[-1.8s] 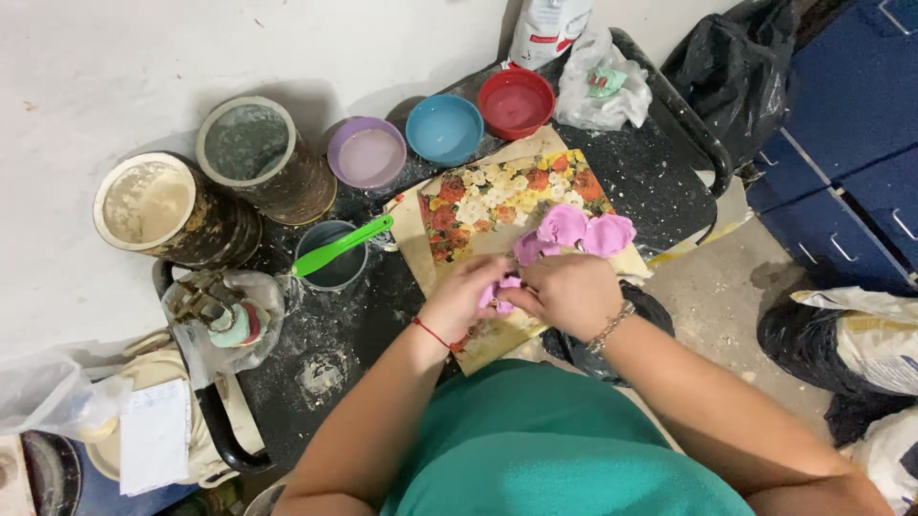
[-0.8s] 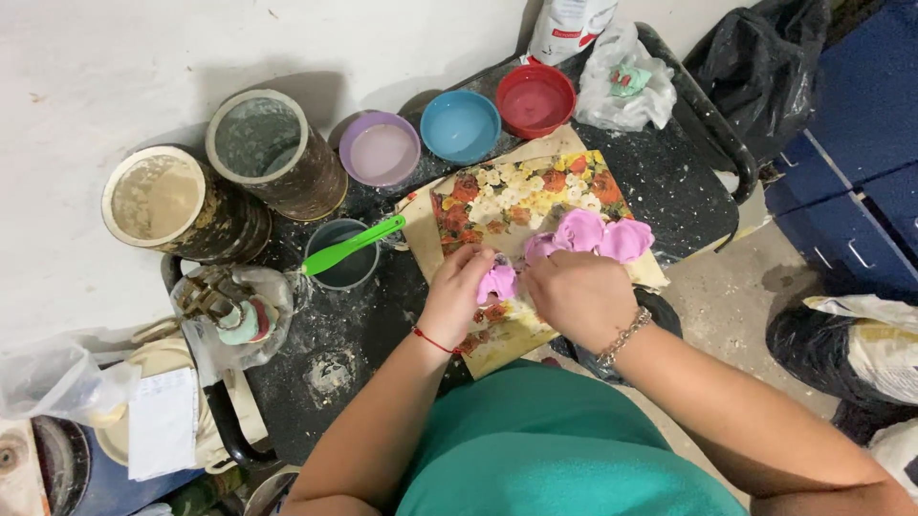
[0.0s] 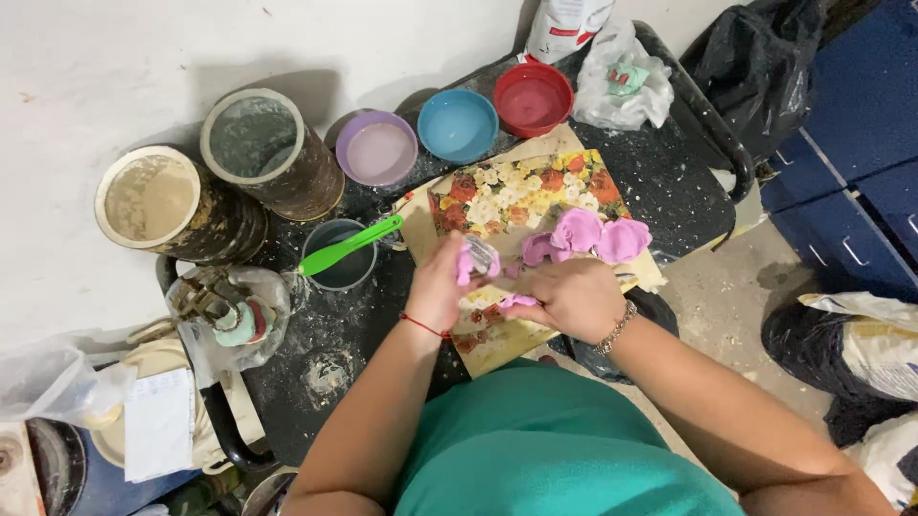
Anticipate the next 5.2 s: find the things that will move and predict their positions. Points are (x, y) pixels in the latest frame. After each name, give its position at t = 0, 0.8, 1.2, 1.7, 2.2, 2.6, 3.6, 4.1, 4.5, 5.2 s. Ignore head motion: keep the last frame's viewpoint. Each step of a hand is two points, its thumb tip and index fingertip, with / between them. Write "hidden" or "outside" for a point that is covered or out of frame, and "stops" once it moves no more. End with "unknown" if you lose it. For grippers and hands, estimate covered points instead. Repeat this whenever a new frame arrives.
metal dental impression tray with pink material: (479, 259) (496, 269) (489, 261) (492, 249) (495, 267) (501, 273) (500, 273) (482, 253) (478, 252) (492, 269)
small metal knife: hidden hidden hidden (539, 252) (541, 264) (544, 270) (524, 280) hidden hidden (530, 261)
left hand: (456, 237)/(476, 250) (501, 254)/(495, 248) (484, 243)/(483, 240) (471, 238)/(479, 233) (499, 256)/(505, 259) (518, 278)/(518, 265) (503, 260)/(510, 267) (484, 242)/(487, 251) (482, 240)/(478, 241) (503, 263)/(503, 269)
right hand: (498, 313)/(525, 294) (511, 291)/(538, 260) (519, 292)/(537, 283) (528, 265)/(528, 253) (549, 270)/(544, 268) (556, 280)/(560, 281) (508, 294)/(546, 295) (481, 308)/(527, 312) (520, 287)/(541, 280) (504, 296)/(543, 270)

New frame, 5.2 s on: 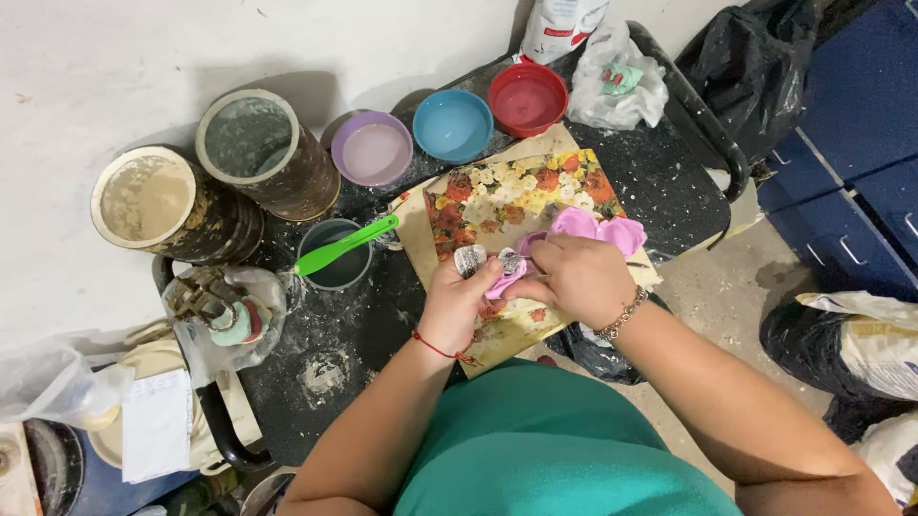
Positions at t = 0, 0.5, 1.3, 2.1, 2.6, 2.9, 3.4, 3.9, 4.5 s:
metal dental impression tray with pink material: (489, 267) (493, 266) (485, 259) (485, 250) (493, 258) (502, 266) (490, 268) (506, 287) (496, 277)
left hand: (500, 261)/(500, 266) (504, 258)/(504, 262) (498, 251)/(492, 245) (477, 250)/(482, 269) (494, 256)/(501, 283) (507, 263)/(518, 244) (468, 250)/(493, 272) (486, 246)/(490, 287) (460, 250)/(474, 277)
right hand: (500, 293)/(539, 267) (507, 291)/(541, 262) (501, 280)/(530, 293) (508, 276)/(544, 268) (502, 274)/(534, 285) (513, 284)/(540, 301) (513, 292)/(523, 269) (510, 284)/(518, 288) (515, 283)/(518, 278)

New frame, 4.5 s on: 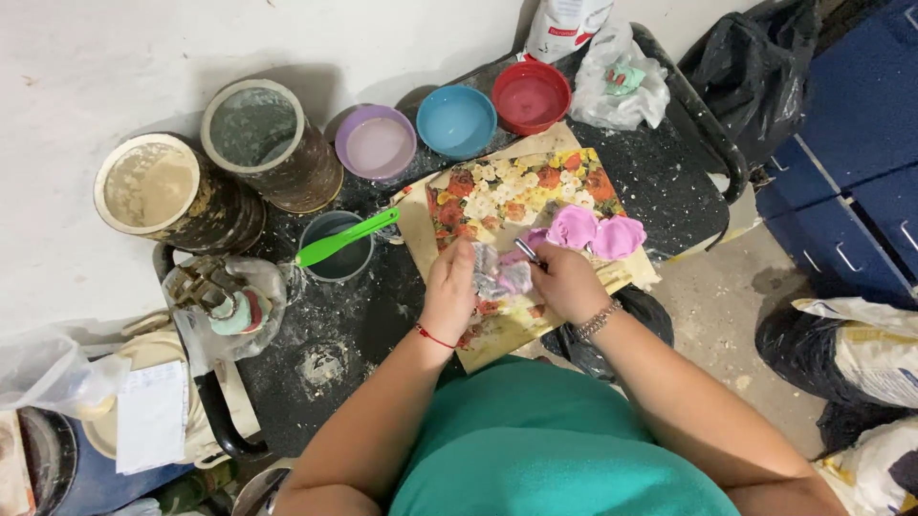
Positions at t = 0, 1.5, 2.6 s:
metal dental impression tray with pink material: (498, 272) (570, 288) (709, 281)
small metal knife: (531, 254) (611, 270) hidden
left hand: (463, 245)/(476, 272) (539, 286)/(554, 252) (718, 282)/(710, 262)
right hand: (517, 278)/(519, 274) (598, 278)/(597, 284) outside

